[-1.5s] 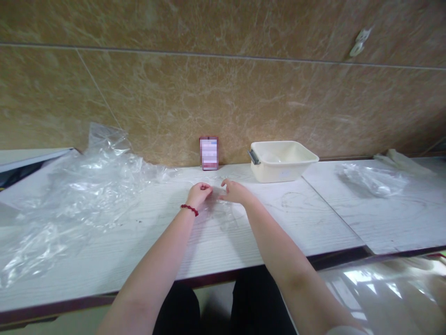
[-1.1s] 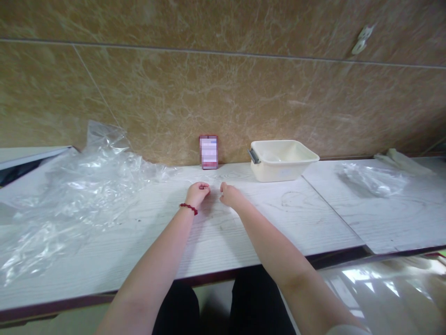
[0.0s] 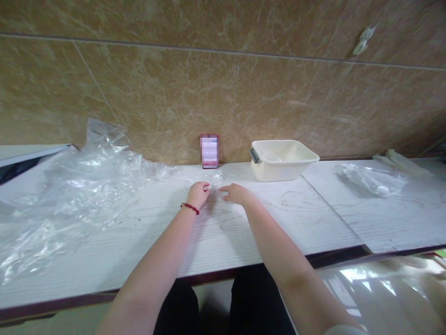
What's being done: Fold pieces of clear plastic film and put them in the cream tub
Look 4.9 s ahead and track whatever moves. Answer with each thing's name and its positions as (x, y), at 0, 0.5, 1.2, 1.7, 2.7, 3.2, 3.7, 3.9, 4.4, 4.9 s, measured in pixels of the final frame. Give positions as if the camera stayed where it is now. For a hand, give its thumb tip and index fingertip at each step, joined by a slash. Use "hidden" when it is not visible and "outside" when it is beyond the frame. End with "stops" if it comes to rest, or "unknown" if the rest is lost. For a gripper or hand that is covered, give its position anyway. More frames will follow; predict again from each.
clear plastic film sheet: (212, 192) (209, 195) (210, 197) (208, 197) (207, 199) (206, 201) (210, 197) (211, 189) (206, 182) (204, 183)
left hand: (208, 189)/(210, 185) (219, 203)/(220, 193) (215, 196)/(211, 189) (204, 189)/(200, 185) (195, 226)/(198, 220) (194, 237)/(195, 238) (193, 193)/(192, 196) (193, 178)/(191, 181) (193, 170)/(190, 171) (195, 185)/(193, 178)
right hand: (224, 199)/(219, 190) (225, 200)/(219, 190) (226, 203)/(221, 189) (227, 203)/(221, 189) (226, 199)/(220, 190) (226, 198)/(220, 191) (232, 196)/(220, 192) (233, 202)/(221, 192) (221, 186)/(221, 187) (218, 184)/(218, 183)

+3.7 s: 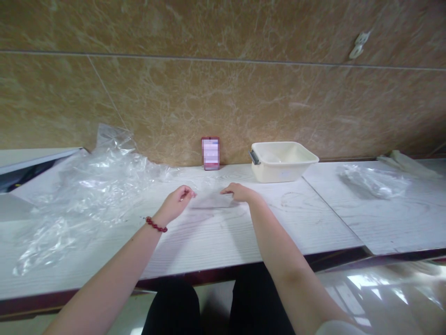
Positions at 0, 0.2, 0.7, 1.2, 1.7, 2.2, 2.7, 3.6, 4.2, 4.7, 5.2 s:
clear plastic film sheet: (210, 197) (211, 189) (207, 183) (206, 185) stops
left hand: (194, 193)/(193, 196) (194, 179)/(192, 181) (194, 172)/(192, 172) (196, 186)/(194, 179) (194, 189)/(194, 183) (193, 189)/(192, 184) (191, 191)/(189, 188) (185, 185)/(187, 184) (189, 185)/(183, 183) (193, 195)/(187, 201) (192, 193)/(189, 197)
right hand: (233, 197)/(221, 193) (233, 202)/(221, 193) (221, 187)/(222, 188) (219, 185)/(219, 184) (221, 187)/(217, 177) (218, 189)/(218, 181) stops

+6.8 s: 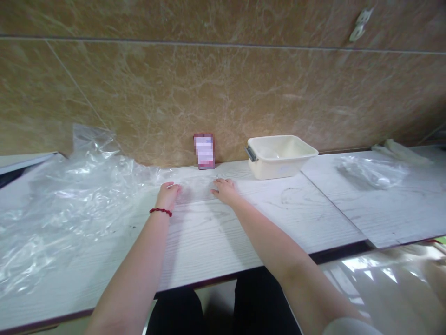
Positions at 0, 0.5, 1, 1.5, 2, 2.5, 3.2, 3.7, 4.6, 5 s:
clear plastic film sheet: (195, 189) (197, 189) (201, 189) (203, 191) (203, 190) (204, 191) (205, 192) (204, 191) (203, 186) (206, 190)
left hand: (179, 185)/(175, 182) (182, 189)/(183, 183) (200, 196)/(198, 186) (195, 196)/(194, 187) (197, 196)/(194, 187) (199, 199)/(194, 187) unknown
right hand: (211, 191)/(213, 183) (211, 191)/(213, 183) (211, 191)/(213, 183) (214, 190)/(213, 182) (214, 195)/(214, 190) (214, 202)/(214, 194) (219, 198)/(217, 196) (219, 197)/(218, 196) (218, 183)/(214, 176) (213, 186)/(212, 186)

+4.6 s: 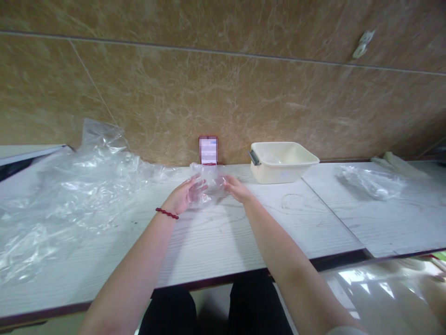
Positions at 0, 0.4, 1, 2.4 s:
clear plastic film sheet: (207, 186) (209, 190) (209, 195) (208, 191)
left hand: (197, 182)/(201, 175) (200, 188)/(203, 179) (195, 184)/(202, 188) (197, 200)/(201, 185)
right hand: (222, 184)/(218, 177) (216, 187)/(215, 187) (220, 189)/(217, 190) (222, 182)/(216, 178)

